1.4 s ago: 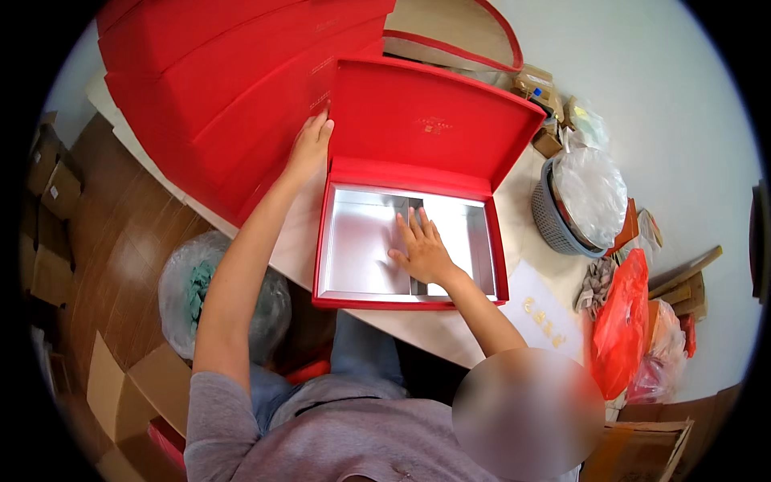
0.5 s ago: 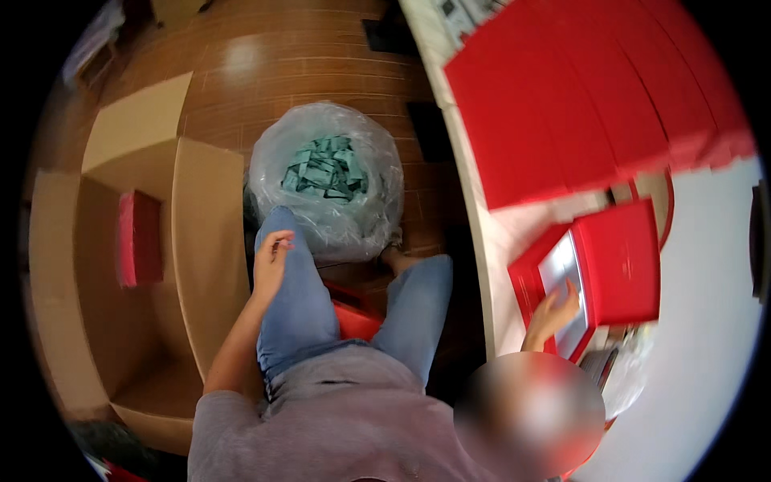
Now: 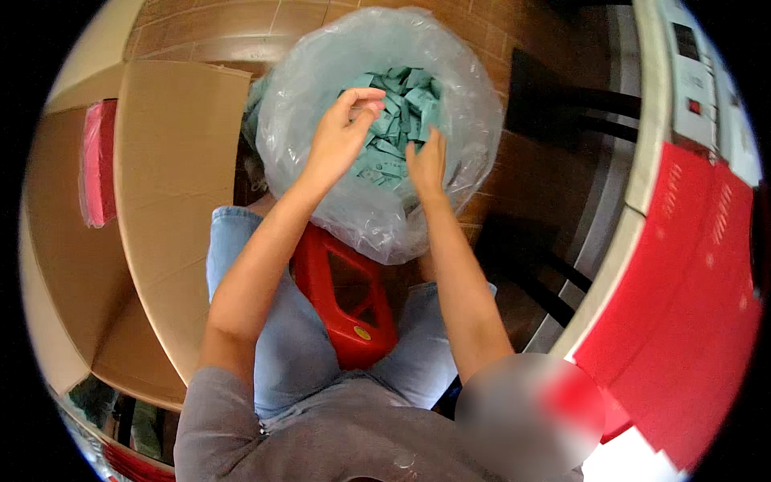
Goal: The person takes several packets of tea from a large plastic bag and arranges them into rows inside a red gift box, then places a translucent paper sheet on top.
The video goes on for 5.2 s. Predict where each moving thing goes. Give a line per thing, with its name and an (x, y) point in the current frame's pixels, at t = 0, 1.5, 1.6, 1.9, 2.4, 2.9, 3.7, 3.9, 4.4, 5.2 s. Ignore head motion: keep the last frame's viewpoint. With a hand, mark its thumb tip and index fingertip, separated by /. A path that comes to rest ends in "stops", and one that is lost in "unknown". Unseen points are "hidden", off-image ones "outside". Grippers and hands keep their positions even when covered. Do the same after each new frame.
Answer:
bunch of teal tea packets: hidden (410, 133) (413, 131) (403, 122) (356, 103) (356, 101) (377, 99) (383, 97) (418, 302) (590, 408)
left hand: (374, 104)/(380, 95) (410, 128)/(406, 95) (415, 137)/(409, 99) (418, 151)/(402, 104) (378, 110)/(341, 94) (386, 100)/(348, 98) (399, 99)/(352, 84) (408, 105)/(367, 63) (444, 300)/(419, 210) (485, 420)/(513, 399)
right hand: (411, 143)/(430, 125) (442, 131)/(437, 102) (436, 122)/(435, 99) (411, 106)/(411, 99) (383, 125)/(413, 116) (411, 121)/(411, 115) (416, 152)/(425, 144) (428, 163)/(433, 147) (479, 262)/(463, 246) (576, 412)/(589, 404)

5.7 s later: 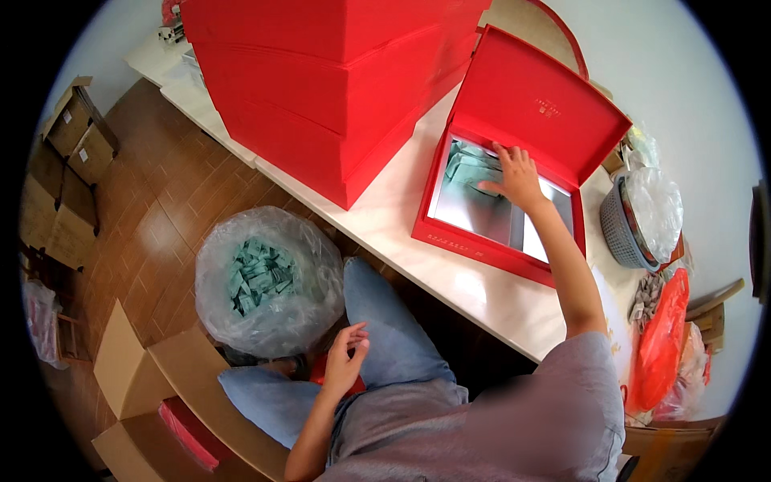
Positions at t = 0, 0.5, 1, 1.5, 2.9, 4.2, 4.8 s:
bunch of teal tea packets: hidden hidden hidden (256, 274) (231, 285) (230, 293) (233, 304)
left hand: (365, 342)/(362, 325) (252, 312)/(251, 304) (209, 290)/(213, 286) (205, 293)/(212, 291) (223, 278)/(236, 274) (224, 282)/(233, 292) (216, 287)/(229, 285)
right hand: (485, 180)/(498, 146) (323, 281)/(316, 278) (274, 292)/(267, 270) (261, 282)/(260, 272) (226, 268)/(221, 255) (252, 285)/(259, 279) (257, 308)/(232, 301)

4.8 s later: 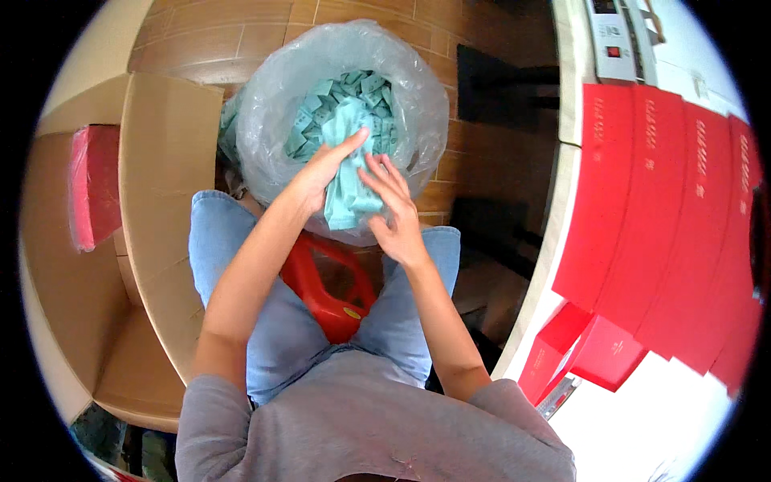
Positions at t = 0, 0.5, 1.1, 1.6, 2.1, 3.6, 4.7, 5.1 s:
bunch of teal tea packets: (349, 166) (355, 240) (364, 297) (398, 345) (401, 314) (394, 331) (563, 328) (572, 354)
left hand: (361, 127)/(367, 135) (371, 228)/(337, 190) (360, 292)/(313, 252) (423, 405)/(438, 335) (397, 326)/(415, 294) (403, 339)/(419, 315) (473, 362)/(484, 348) (443, 323)/(451, 309)
right hand: (379, 215)/(364, 173) (427, 297)/(408, 264) (405, 361)/(416, 370) (446, 376)/(415, 336) (418, 384)/(446, 356) (432, 420)/(456, 392) (552, 333)/(581, 328) (567, 366)/(586, 363)

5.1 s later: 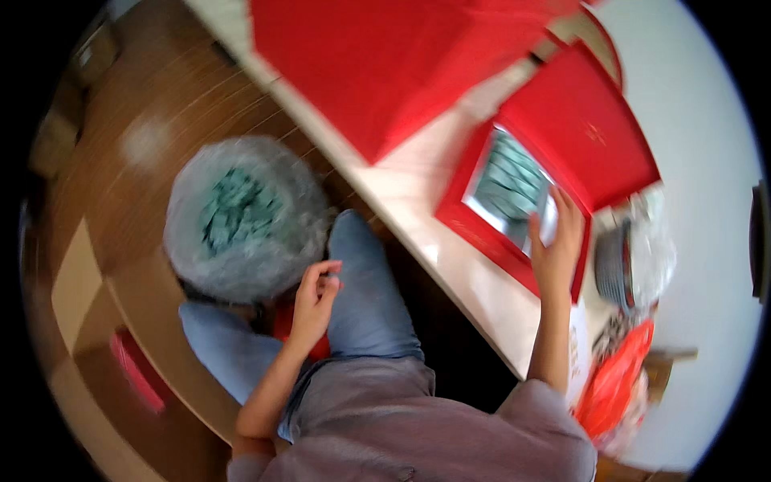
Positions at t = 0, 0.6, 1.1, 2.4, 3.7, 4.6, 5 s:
bunch of teal tea packets: hidden hidden hidden (256, 261) (313, 363) (293, 355) (314, 325)
left hand: (341, 279)/(343, 264) (200, 220)/(204, 215) (197, 210)/(204, 206) (217, 242)/(225, 234) (280, 340)/(296, 316) (302, 339)/(309, 324) (290, 319)/(311, 314)
right hand: (539, 219)/(560, 195) (268, 208)/(270, 194) (258, 203)/(253, 187) (261, 244)/(258, 250) (360, 290)/(343, 291) (311, 329)/(294, 319) (300, 390)/(277, 388)

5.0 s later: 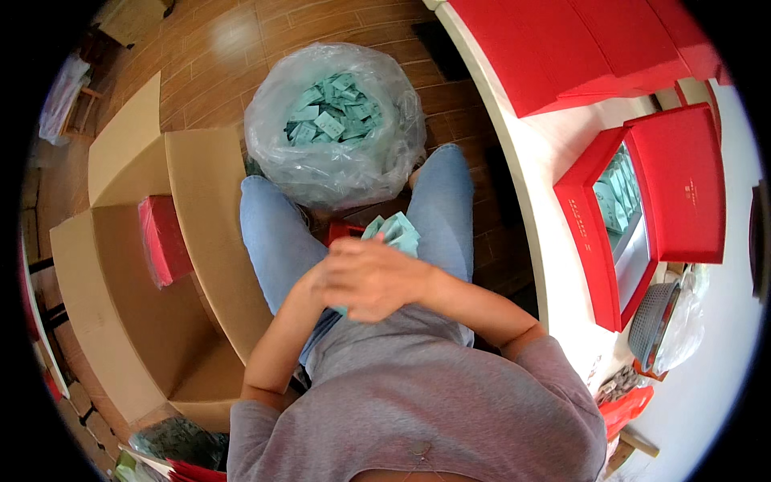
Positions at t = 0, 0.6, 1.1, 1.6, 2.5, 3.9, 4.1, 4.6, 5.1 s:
bunch of teal tea packets: (387, 241) (424, 212) (617, 220) (609, 207) stops
bunch of teal tea packets: hidden hidden hidden hidden hidden (350, 157) (390, 151) (640, 238) (637, 233)
left hand: (359, 228)/(379, 231) (440, 242)/(424, 165) (497, 250)/(510, 224) (461, 228)/(469, 214) (267, 137)/(273, 135) (324, 125)/(336, 116) (350, 140)/(383, 124) (578, 158)/(584, 148) (577, 172)/(616, 179)
right hand: (348, 306)/(325, 296) (439, 235)/(419, 208) (619, 242)/(634, 231) (660, 234)/(664, 238) (335, 139)/(342, 129) (385, 157)/(398, 147) (399, 163)/(418, 138) (585, 246)/(608, 229) (615, 239)/(621, 225)

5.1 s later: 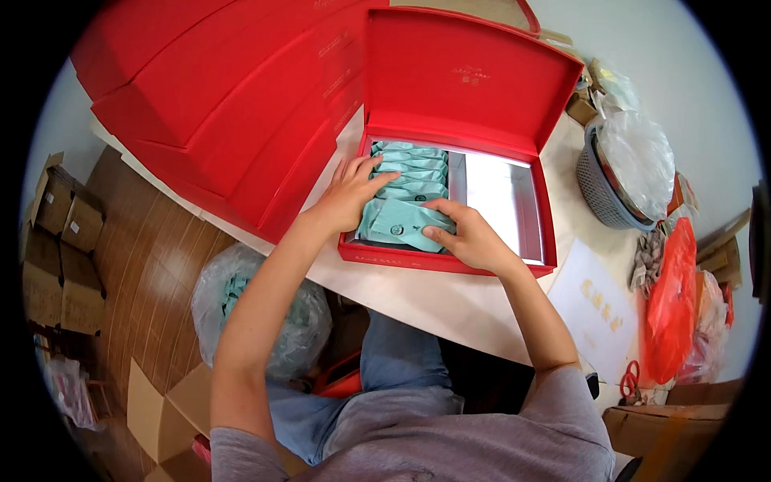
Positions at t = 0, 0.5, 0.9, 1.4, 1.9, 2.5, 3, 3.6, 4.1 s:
bunch of teal tea packets: (406, 224) (392, 223) (384, 224) stops
left hand: (366, 214)/(396, 177) (358, 225)/(372, 212) (362, 234)/(364, 225) (365, 192)/(370, 174) (426, 215)/(427, 179) (361, 230)/(367, 206) (227, 353)/(228, 346) (224, 352)/(233, 349) (213, 361)/(224, 343)
right hand: (431, 229)/(427, 210) (422, 256)/(411, 226) (401, 221)/(393, 187) (390, 219)/(378, 191) (453, 209)/(448, 201) (424, 262)/(420, 257) (265, 321)/(261, 314) (268, 320)/(264, 314) (245, 375)/(223, 357)

